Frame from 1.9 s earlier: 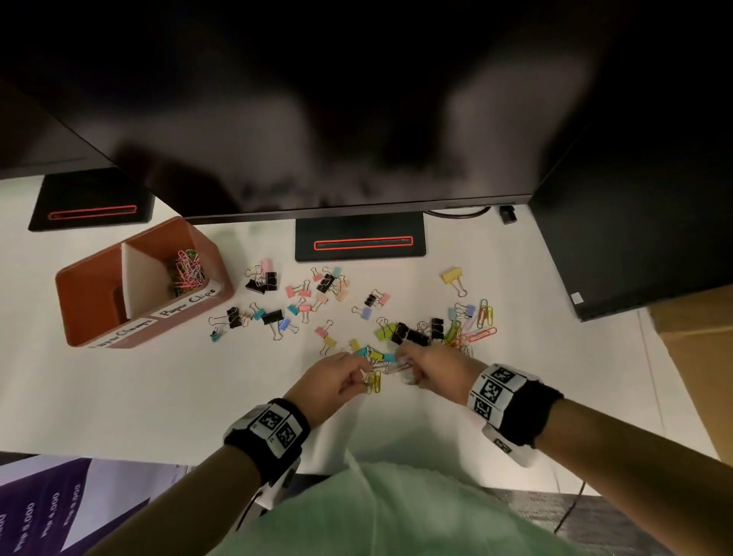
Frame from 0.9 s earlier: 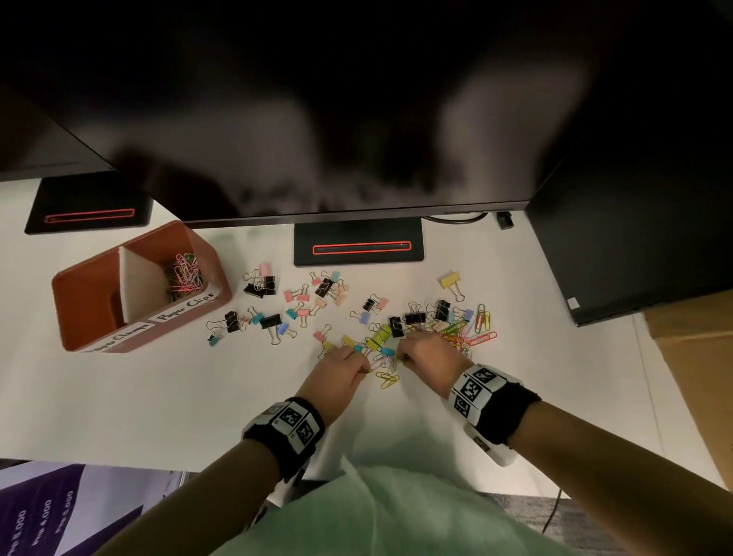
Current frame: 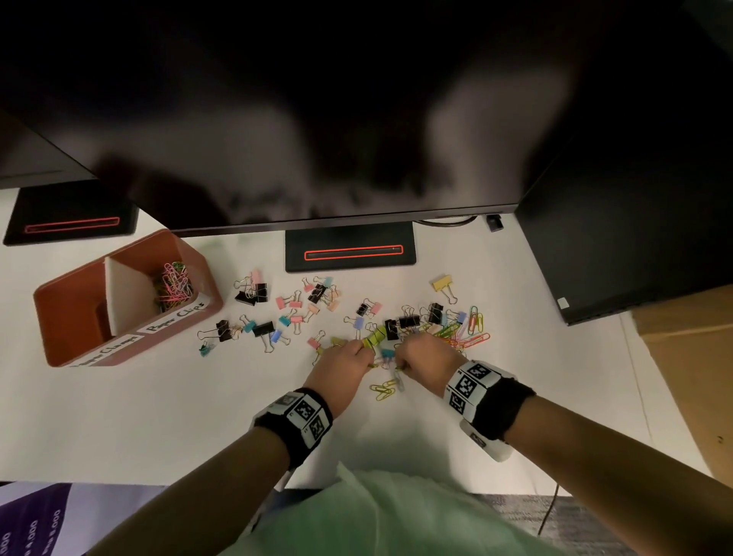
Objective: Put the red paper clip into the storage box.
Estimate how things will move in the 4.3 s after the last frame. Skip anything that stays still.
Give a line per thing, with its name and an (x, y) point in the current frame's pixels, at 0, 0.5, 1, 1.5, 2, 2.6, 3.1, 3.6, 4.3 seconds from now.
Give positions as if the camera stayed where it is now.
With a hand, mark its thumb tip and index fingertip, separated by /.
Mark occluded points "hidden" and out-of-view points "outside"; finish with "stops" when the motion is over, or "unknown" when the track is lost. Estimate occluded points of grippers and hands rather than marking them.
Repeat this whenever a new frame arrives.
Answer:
bunch of coloured paper clips: (399, 361) (354, 342) (142, 269) hidden hidden hidden hidden hidden hidden
left hand: (360, 375)/(362, 373) (259, 329)/(261, 326) (151, 300)/(152, 289) (285, 339)/(298, 323) (340, 349)/(340, 347) (345, 360)/(354, 350) (334, 340)/(338, 320) (362, 350)/(371, 334) (372, 342)/(377, 340)
right hand: (406, 361)/(403, 364) (357, 341)/(350, 341) (146, 283)/(140, 260) (357, 327)/(354, 318) (378, 348)/(370, 333) (368, 358)/(353, 340) (395, 334)/(389, 311) (391, 336)/(387, 320) (410, 348)/(401, 351)

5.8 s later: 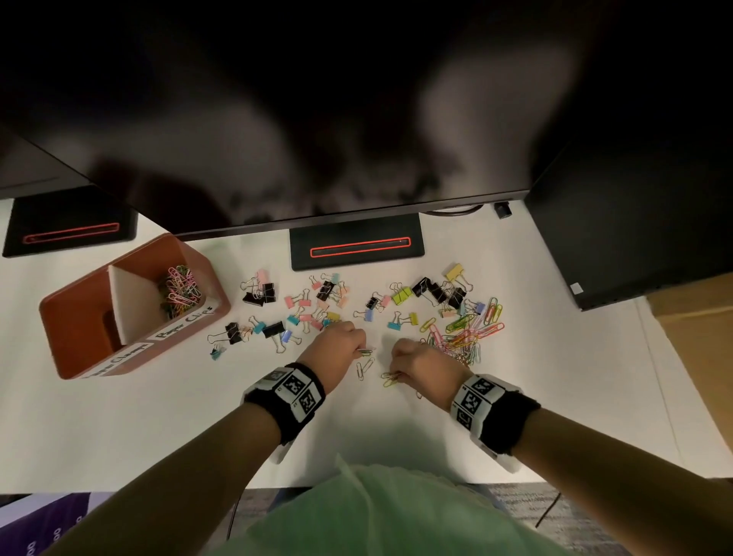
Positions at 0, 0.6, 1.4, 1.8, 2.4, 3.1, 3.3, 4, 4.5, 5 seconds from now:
red paper clip: hidden hidden hidden hidden hidden (432, 368) (432, 368) (417, 350) (447, 333) (442, 361)
bunch of yellow paper clips: (392, 378) (377, 370) (163, 279) hidden hidden hidden hidden hidden hidden hidden
left hand: (360, 346)/(360, 345) (342, 342)/(343, 341) (168, 305)/(168, 280) (327, 368)/(332, 350) (372, 358)/(371, 360) (397, 374)/(391, 375) (392, 360)/(393, 363) (392, 353)/(393, 357) (383, 347)/(376, 334) (385, 343)/(376, 340)
right hand: (400, 375)/(395, 372) (385, 364)/(382, 362) (174, 289)/(170, 271) (414, 361)/(409, 348) (416, 373)/(413, 364) (440, 379)/(432, 335) (432, 366)/(424, 326) (423, 339)/(418, 336) (446, 335)/(440, 328) (441, 361)/(442, 361)

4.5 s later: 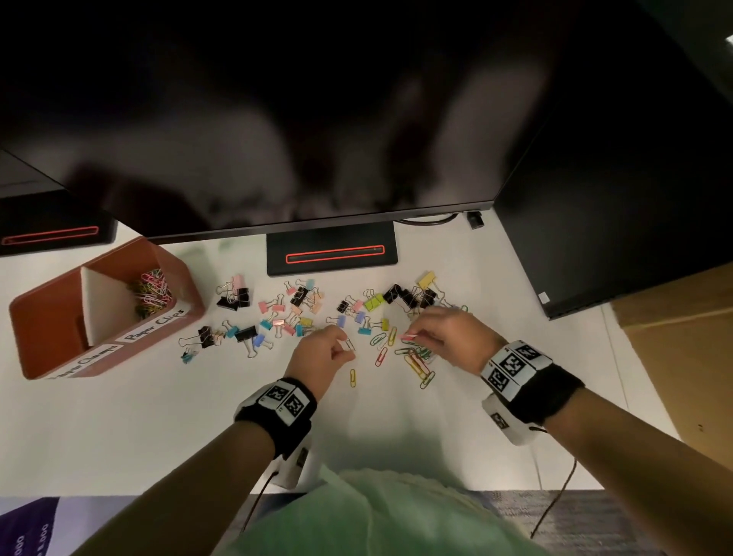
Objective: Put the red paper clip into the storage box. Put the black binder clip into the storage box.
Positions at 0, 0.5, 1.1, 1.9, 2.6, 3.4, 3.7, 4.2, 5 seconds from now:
red paper clip: (409, 338) (407, 367) (405, 351) (402, 349) (238, 296) hidden hidden hidden hidden
red paper clip: (381, 357) (381, 357) (381, 357) (370, 346) (237, 307) hidden hidden hidden hidden
left hand: (352, 353)/(346, 339) (355, 349)/(347, 346) (348, 346)/(350, 349) (364, 341)/(365, 341) (232, 311)/(231, 312) (169, 311)/(179, 301) (257, 308)/(283, 291) (265, 303)/(283, 294) (293, 293)/(292, 296)
right hand: (413, 341)/(407, 334) (409, 368)/(411, 367) (412, 348)/(411, 349) (401, 350)/(399, 347) (265, 303)/(263, 299) (247, 280)/(243, 270) (361, 362)/(351, 348) (345, 373)/(345, 374) (351, 337)/(342, 325)

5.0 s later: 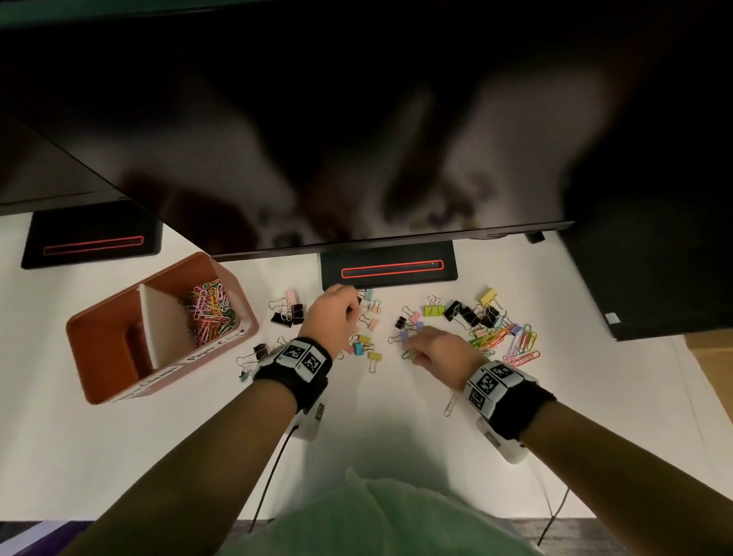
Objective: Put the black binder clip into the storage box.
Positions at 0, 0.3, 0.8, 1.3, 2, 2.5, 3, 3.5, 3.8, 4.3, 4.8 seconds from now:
black binder clip: (354, 305) (320, 301) (314, 297) stops
bunch of pale paper clips: hidden hidden hidden hidden hidden (524, 346) (521, 343) (521, 348) (523, 349) (505, 346) (266, 305)
left hand: (355, 311)/(355, 314) (324, 308)/(324, 308) (366, 398)/(359, 398) (336, 368)/(330, 372) (456, 363)/(453, 350) (469, 360)/(463, 349) (465, 352)/(466, 350) (468, 355)/(469, 352) (481, 346)/(481, 337) (457, 342)/(459, 345) (221, 309)/(223, 308)
right hand: (414, 357)/(402, 343) (413, 359)/(413, 361) (412, 364)/(410, 363) (456, 411)/(444, 399) (484, 398)/(472, 389) (529, 361)/(514, 331) (522, 349)/(520, 339) (524, 353)/(514, 344) (526, 353)/(521, 345) (511, 353)/(507, 345) (278, 309)/(277, 304)

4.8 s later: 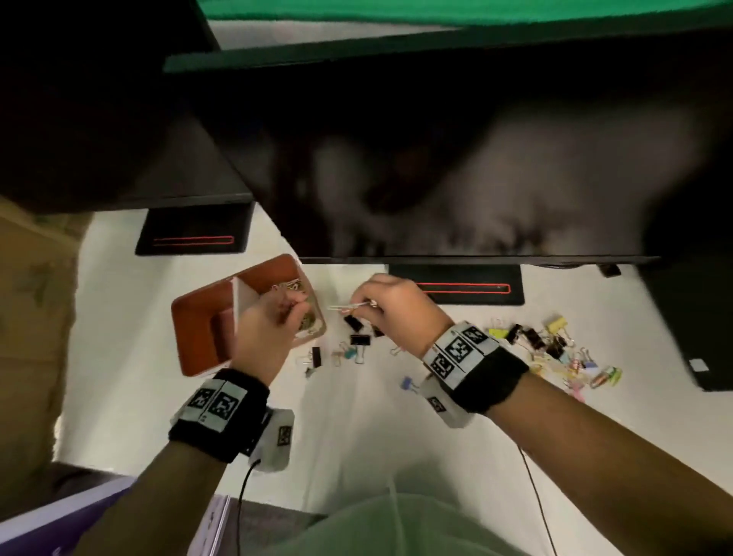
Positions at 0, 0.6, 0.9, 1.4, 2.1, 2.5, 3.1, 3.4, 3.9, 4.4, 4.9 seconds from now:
wide black binder clip: hidden hidden (564, 342) (577, 332) (594, 318) stops
bunch of yellow-green paper clips: (536, 372) (536, 372) (536, 372) (536, 372) (536, 372) (536, 372) (543, 374) (543, 382) (536, 380) (273, 293) hidden
left hand: (309, 305)/(311, 304) (345, 312)/(352, 305) (489, 341)/(505, 326) (532, 344)/(541, 335) (551, 351)/(553, 339) (542, 344)/(543, 333) (535, 372)/(542, 363) (530, 369)/(535, 372) (496, 357)/(505, 358) (261, 297)/(262, 299) (301, 309)/(313, 294)
right hand: (361, 311)/(358, 306) (365, 312)/(354, 298) (556, 344)/(551, 323) (564, 354)/(559, 347) (573, 367)/(572, 346) (582, 364)/(576, 355) (554, 406)/(544, 363) (562, 386)/(545, 378) (550, 384)/(538, 378) (294, 303)/(286, 297) (358, 320)/(350, 311)

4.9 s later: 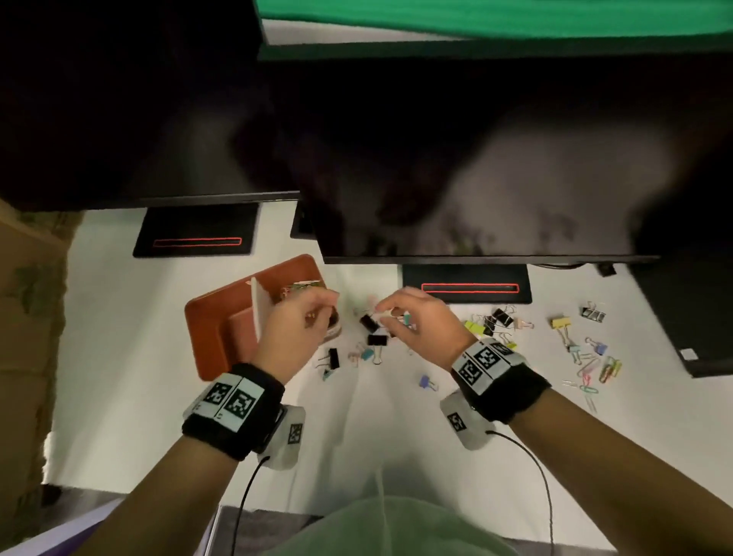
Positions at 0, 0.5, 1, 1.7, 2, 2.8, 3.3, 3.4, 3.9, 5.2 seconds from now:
bunch of green paper clips: (610, 369) (610, 369) (598, 383) (601, 381) (600, 383) (573, 354) (584, 381) (587, 386) (572, 399) (583, 399)
bunch of pink paper clips: (588, 369) (588, 369) (588, 369) (587, 384) (564, 377) (545, 385) (537, 391) (535, 389) (531, 385) (564, 417)
left hand: (326, 309)/(337, 294) (564, 397)/(562, 371) (571, 377)/(565, 379) (589, 383)/(578, 381) (562, 374)/(559, 369) (550, 376)/(547, 376) (539, 395)/(534, 386) (537, 390)/(535, 385) (537, 386)/(536, 381) (563, 413)/(555, 405)
right hand: (382, 318)/(373, 310) (625, 378)/(599, 351) (613, 386)/(608, 380) (622, 381)/(610, 378) (625, 379)/(607, 376) (596, 358)/(576, 349) (605, 380)/(591, 377) (609, 385)/(596, 384) (588, 409)/(579, 398) (607, 403)/(593, 401)

